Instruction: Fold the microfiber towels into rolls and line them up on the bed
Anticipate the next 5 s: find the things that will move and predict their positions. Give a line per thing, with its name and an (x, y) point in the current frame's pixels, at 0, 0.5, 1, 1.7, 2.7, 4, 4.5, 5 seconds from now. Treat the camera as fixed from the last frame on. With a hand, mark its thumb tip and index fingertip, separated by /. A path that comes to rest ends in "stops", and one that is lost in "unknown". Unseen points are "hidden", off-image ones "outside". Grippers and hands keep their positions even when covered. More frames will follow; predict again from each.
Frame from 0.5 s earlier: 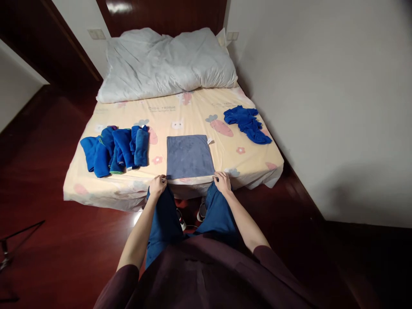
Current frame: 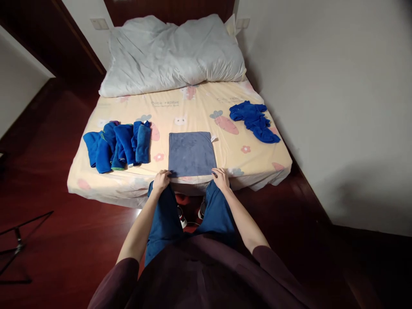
left hand: (168, 178)/(172, 174) (168, 176)/(173, 174) (167, 172)/(169, 169) (167, 171)/(168, 170) (173, 172)/(170, 166) (171, 169)/(171, 168) (172, 175)/(175, 165) (168, 173)/(174, 165)

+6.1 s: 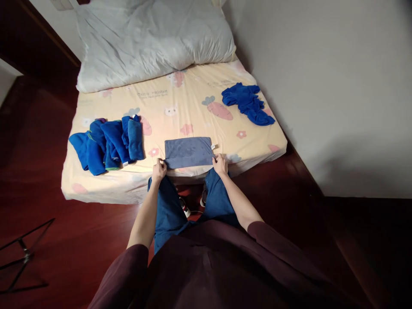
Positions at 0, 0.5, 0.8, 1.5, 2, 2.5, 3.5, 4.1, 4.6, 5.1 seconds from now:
left hand: (164, 164)/(164, 160) (169, 166)/(171, 163) (170, 171)/(172, 160) (165, 162)/(166, 157) (164, 163)/(166, 159) (165, 163)/(167, 160) (166, 163)/(167, 157) (164, 160)/(164, 157) (170, 166)/(171, 158) (178, 160)/(179, 165)
right hand: (213, 158)/(214, 156) (213, 162)/(210, 157) (213, 165)/(209, 156) (214, 157)/(213, 152) (213, 158)/(213, 154) (214, 159)/(212, 156) (214, 158)/(213, 153) (212, 157)/(213, 154) (210, 163)/(201, 158) (204, 159)/(200, 156)

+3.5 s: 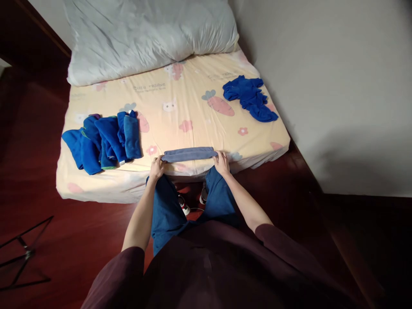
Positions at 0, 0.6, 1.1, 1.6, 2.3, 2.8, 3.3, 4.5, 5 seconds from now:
gray-blue microfiber towel: (189, 154) (188, 158) (187, 158) (189, 159) (179, 141) (146, 137) (141, 134) (133, 129) (133, 129)
long bright blue microfiber towel: (259, 108) (259, 108) (259, 108) (259, 108) (259, 108) (259, 108) (259, 108) (259, 108) (235, 121)
left hand: (164, 162)/(165, 156) (162, 159)/(162, 155) (168, 165)/(169, 157) (176, 159)/(178, 164) (164, 133)/(163, 132) (127, 132)/(124, 125) (115, 121)/(92, 110) (161, 173)/(162, 162) (161, 183)/(157, 171)
right hand: (214, 157)/(213, 151) (213, 156)/(213, 152) (210, 162)/(201, 156) (204, 158)/(200, 154) (186, 160)/(185, 154) (143, 157)/(144, 150) unknown

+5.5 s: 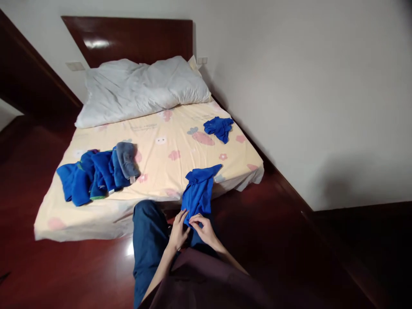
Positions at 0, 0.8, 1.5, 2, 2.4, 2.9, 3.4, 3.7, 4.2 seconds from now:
long bright blue microfiber towel: (199, 192) (193, 217) (177, 232) (187, 248) (186, 252) (178, 253) (178, 248) (172, 225) (182, 203)
left hand: (188, 226)/(190, 212) (168, 258)/(181, 252) (107, 289)/(117, 289) outside/(124, 301) outside/(103, 298) outside (68, 308)/(78, 299) (54, 256)/(56, 247) (70, 249)/(76, 242)
right hand: (191, 223)/(188, 225) (195, 190)/(192, 188) (228, 215)/(234, 216) (255, 245)/(258, 241) (268, 248)/(269, 243) (269, 239)/(271, 235) unknown

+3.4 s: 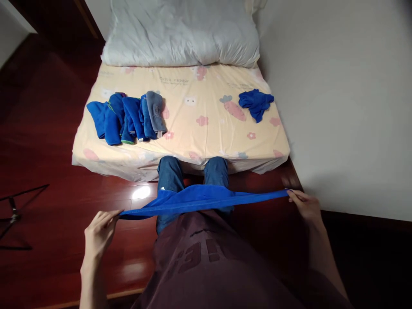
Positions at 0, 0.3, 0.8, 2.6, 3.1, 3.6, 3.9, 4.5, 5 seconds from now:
long bright blue microfiber towel: (201, 199) (201, 179) (211, 163) (210, 142) (210, 143) (208, 144) stops
left hand: (119, 215)/(123, 212) (111, 174)/(108, 168) (124, 173)/(124, 170) (167, 150)/(169, 149) (175, 121)/(176, 118) (172, 114)/(171, 114) (188, 133)/(186, 126) (190, 143)/(187, 134) (189, 145)/(186, 135)

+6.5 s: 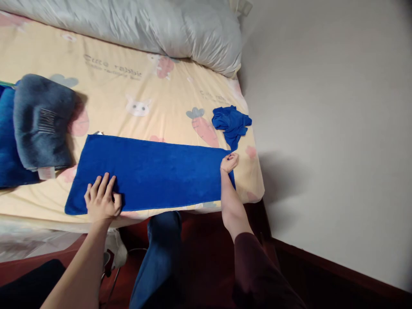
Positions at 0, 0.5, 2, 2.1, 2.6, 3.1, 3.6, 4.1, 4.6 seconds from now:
right hand: (227, 157)/(227, 152) (226, 153)/(231, 148) (222, 181)/(226, 173) (222, 181)/(226, 173) (224, 182)/(227, 173) (224, 182)/(227, 173) (225, 182)/(229, 175) (208, 222)/(219, 214) (183, 237)/(185, 224)

